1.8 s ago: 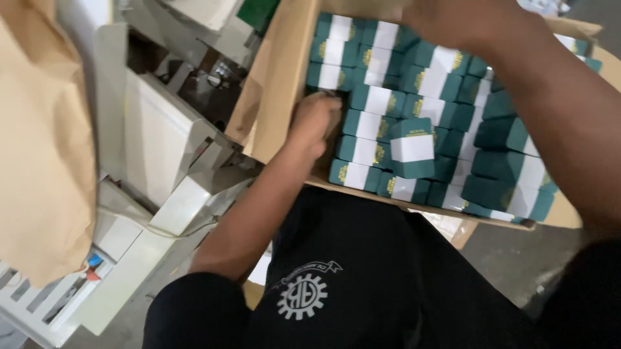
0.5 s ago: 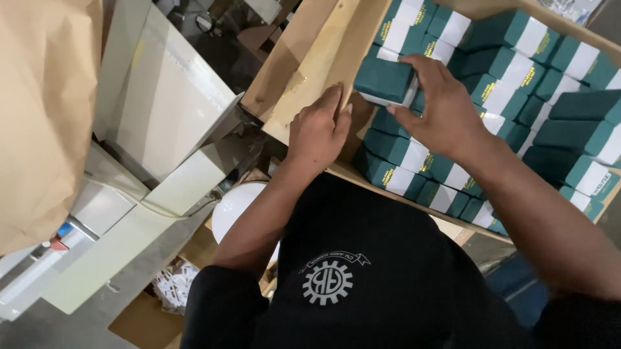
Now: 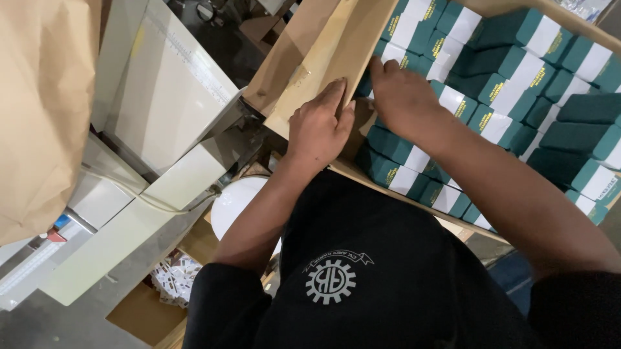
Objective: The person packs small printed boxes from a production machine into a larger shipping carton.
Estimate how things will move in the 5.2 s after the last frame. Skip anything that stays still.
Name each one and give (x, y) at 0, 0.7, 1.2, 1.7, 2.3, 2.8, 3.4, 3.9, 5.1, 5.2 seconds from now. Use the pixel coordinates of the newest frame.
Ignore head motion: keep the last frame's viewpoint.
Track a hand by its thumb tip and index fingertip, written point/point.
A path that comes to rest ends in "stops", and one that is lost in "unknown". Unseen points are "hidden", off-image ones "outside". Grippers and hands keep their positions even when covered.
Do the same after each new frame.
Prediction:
green bundle with white paper band: (370, 83) (378, 82) stops
green bundle with white paper band: (592, 108) (592, 108) (592, 108) (593, 103) (599, 82) (543, 77) (367, 110) (357, 110) (368, 107) (363, 106)
left hand: (350, 105)/(343, 78) (352, 105)/(344, 80) (355, 102)/(348, 80) (352, 122)/(338, 85) (348, 124)/(333, 97) (347, 127)/(338, 101) stops
right hand: (378, 105)/(377, 65) (376, 117)/(381, 100) (416, 115)/(429, 99) outside outside (529, 121)/(558, 72) (370, 136)/(376, 93) (365, 129)/(369, 92) (372, 149)/(369, 143) (380, 142)/(371, 121)

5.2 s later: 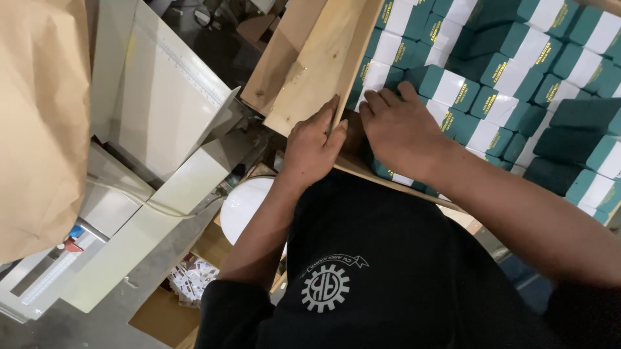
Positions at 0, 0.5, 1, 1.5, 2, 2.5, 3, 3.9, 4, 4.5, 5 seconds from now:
green bundle with white paper band: (590, 114) (590, 114) (590, 114) (600, 107) (597, 93) (433, 98) (382, 113) (349, 125) stops
right hand: (379, 134)/(370, 113) (381, 119)/(365, 100) outside outside outside (469, 135)/(491, 67) (392, 142)/(412, 92) (356, 132)/(358, 120) (356, 133)/(355, 117) (355, 139)/(371, 116) (369, 143)/(383, 132)

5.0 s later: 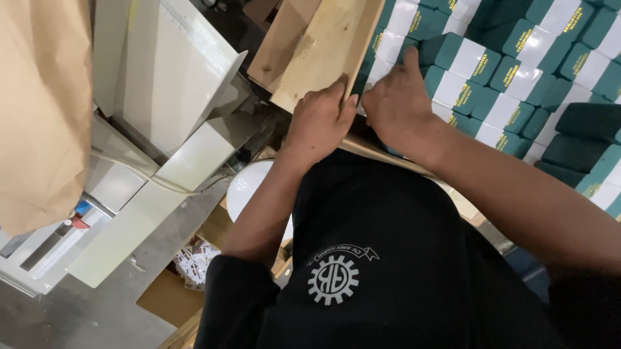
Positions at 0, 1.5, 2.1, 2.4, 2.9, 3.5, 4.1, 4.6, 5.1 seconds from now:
green bundle with white paper band: (361, 103) (367, 103) (369, 100) (370, 98) stops
green bundle with white paper band: (580, 186) (580, 186) (580, 186) (580, 186) (580, 186) (580, 186) (580, 186) (577, 185) (530, 217)
left hand: (355, 96)/(347, 77) (353, 93)/(346, 74) (355, 94)/(348, 76) (355, 96)/(345, 76) (354, 96)/(340, 71) (356, 142)/(349, 142) (348, 141)/(345, 135) (368, 162)/(359, 149) (360, 146)/(359, 128)
right hand: (377, 120)/(391, 109) (381, 109)/(385, 111) (365, 110)/(378, 106) (375, 112)/(385, 111) (443, 104)/(471, 95) (457, 171)/(472, 145) (472, 166)/(488, 141) (555, 203)/(616, 174) (524, 257)/(537, 229)

